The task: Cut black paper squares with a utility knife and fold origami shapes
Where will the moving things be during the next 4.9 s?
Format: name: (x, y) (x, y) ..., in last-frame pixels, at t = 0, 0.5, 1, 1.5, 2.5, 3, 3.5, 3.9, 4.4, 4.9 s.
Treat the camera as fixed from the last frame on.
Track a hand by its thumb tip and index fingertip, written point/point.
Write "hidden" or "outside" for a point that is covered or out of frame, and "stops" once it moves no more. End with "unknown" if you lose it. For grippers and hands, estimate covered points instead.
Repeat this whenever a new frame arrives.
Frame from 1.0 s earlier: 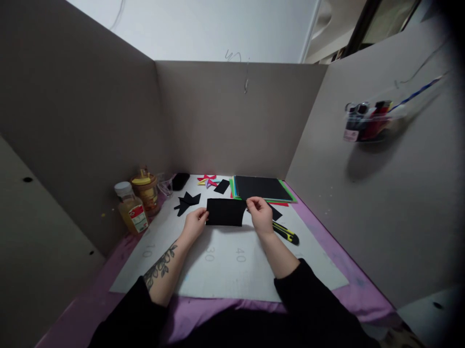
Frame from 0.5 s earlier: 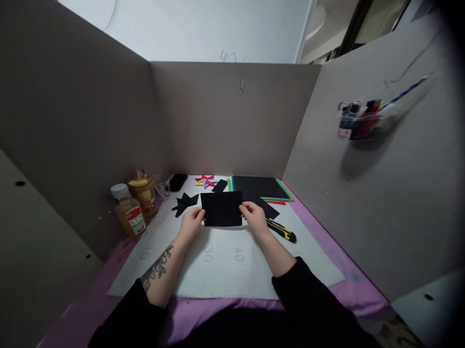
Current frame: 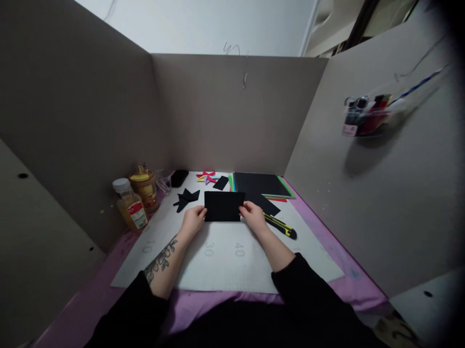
stack of black paper squares: (224, 206) (225, 205) (226, 204) (225, 205) (221, 218) (224, 218) (223, 222) (224, 222) (222, 218) (226, 207)
left hand: (206, 210)/(206, 217) (207, 207)/(207, 207) (207, 209)/(207, 210) (207, 211)/(206, 213) (201, 201)/(202, 202) (204, 206)/(205, 200) (204, 209)/(206, 198) (203, 208)/(202, 201) (200, 202)/(197, 199) (210, 211)/(207, 218)
right hand: (240, 207)/(239, 208) (241, 205)/(244, 210) (241, 205)/(242, 208) (241, 208)/(242, 210) (236, 214)/(242, 217) (237, 213)/(243, 216) (236, 217)/(242, 219) (236, 217)/(242, 219) (237, 212)/(242, 216) (243, 206)/(244, 210)

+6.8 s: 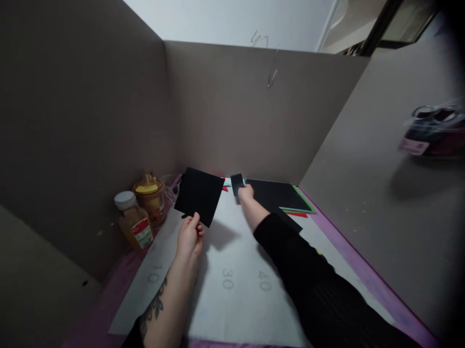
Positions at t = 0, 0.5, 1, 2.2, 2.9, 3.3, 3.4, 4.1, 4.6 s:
stack of black paper squares: (200, 195) (212, 201) (214, 203) (223, 210) (255, 233) (263, 231) stops
small black paper offcut: (238, 184) (272, 215) (269, 213) (276, 196) (285, 214) (285, 225) (285, 226) (284, 246) hidden
long black paper strip: (288, 221) (276, 221) (272, 218) (277, 198) (271, 212) (262, 229) (262, 230) (260, 240) outside
left hand: (201, 212)/(193, 224) (207, 216)/(197, 225) (208, 216)/(198, 226) (215, 220)/(204, 229) (229, 227)/(225, 225) (241, 241)/(239, 248) (240, 239)/(237, 246) (242, 245)/(237, 247) outside
right hand: (242, 188)/(242, 189) (275, 223)/(278, 218) (270, 215)/(271, 211) (275, 202)/(270, 197) (262, 224)/(261, 218) (255, 228)/(253, 224) (254, 229)/(252, 225) (253, 242)/(253, 248) (251, 247)/(249, 253)

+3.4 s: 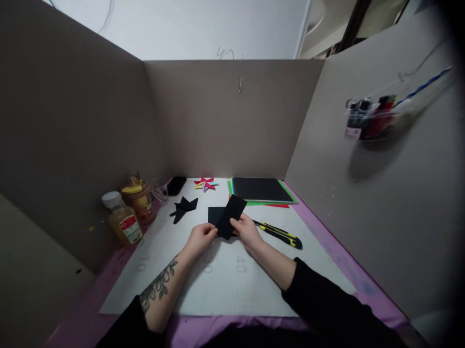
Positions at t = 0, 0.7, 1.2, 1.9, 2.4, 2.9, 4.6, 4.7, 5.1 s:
stack of black paper squares: (217, 216) (217, 216) (217, 216) (217, 216) (223, 220) (215, 216) (204, 182) stops
small black paper offcut: (231, 204) (223, 218) hidden hidden hidden hidden hidden hidden hidden
long black paper strip: (231, 217) (229, 224) outside hidden hidden hidden hidden hidden hidden
yellow and black utility knife: (280, 234) (280, 234) (280, 234) (280, 234) (280, 234) (264, 226) hidden hidden (290, 217)
left hand: (218, 229)/(217, 235) (217, 232)/(214, 235) (63, 30)/(71, 31) (162, 120)/(165, 129) (210, 216)/(206, 209) (206, 213)/(204, 213) (200, 183)/(187, 175) (204, 182)/(194, 172) (237, 198)/(237, 198)
right hand: (229, 218)/(230, 216) (226, 229)/(228, 234) (226, 234)/(226, 239) (224, 233)/(223, 239) (230, 233)/(226, 227) (254, 224)/(253, 215) (250, 203)/(246, 196) (252, 204)/(247, 197) (256, 207)/(252, 204)

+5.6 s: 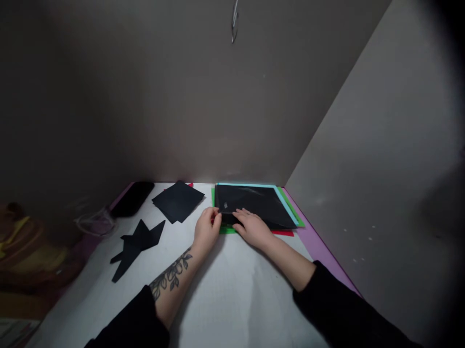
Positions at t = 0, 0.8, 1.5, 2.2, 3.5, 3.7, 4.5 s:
large black paper sheet: hidden hidden hidden hidden (254, 224) (271, 204) (199, 330)
plastic-wrapped pack of black paper: (251, 205) (250, 203) (249, 203) (249, 203) (248, 203) (229, 217) (251, 215)
right hand: (235, 225)/(231, 213) (238, 223)/(232, 213) (231, 223)/(225, 208) (232, 221)/(225, 208) (243, 227)/(238, 228) (325, 196)/(321, 184) (233, 268)/(236, 266)

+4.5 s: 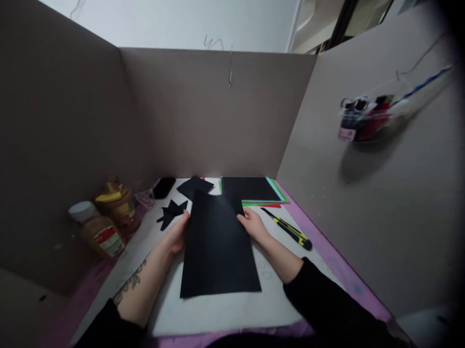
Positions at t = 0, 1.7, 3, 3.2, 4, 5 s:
large black paper sheet: (219, 244) (212, 238) (223, 222) (222, 227) (227, 235) (225, 235)
left hand: (192, 212)/(200, 218) (189, 231)/(192, 222) (206, 237)/(186, 210) (204, 234)/(198, 221) (198, 228)/(198, 233) (193, 227)/(191, 238)
right hand: (238, 215)/(239, 216) (239, 231)/(243, 239) (248, 222)/(254, 227) stops

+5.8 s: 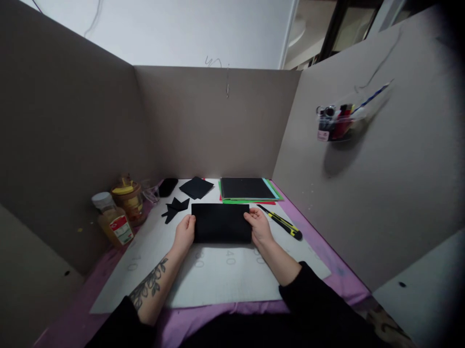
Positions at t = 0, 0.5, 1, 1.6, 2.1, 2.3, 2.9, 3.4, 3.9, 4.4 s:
large black paper sheet: (222, 223) (222, 223) (222, 223) (226, 225) (226, 225) (226, 226) (227, 226) (229, 225) (231, 226) (230, 231)
left hand: (194, 216)/(193, 226) (195, 216)/(194, 226) (195, 216)/(194, 226) (199, 219)/(198, 228) (198, 219)/(199, 228) (199, 219)/(199, 229) (199, 219)/(198, 230) (201, 219)/(197, 231) (204, 222)/(203, 231) (204, 228)/(200, 209)

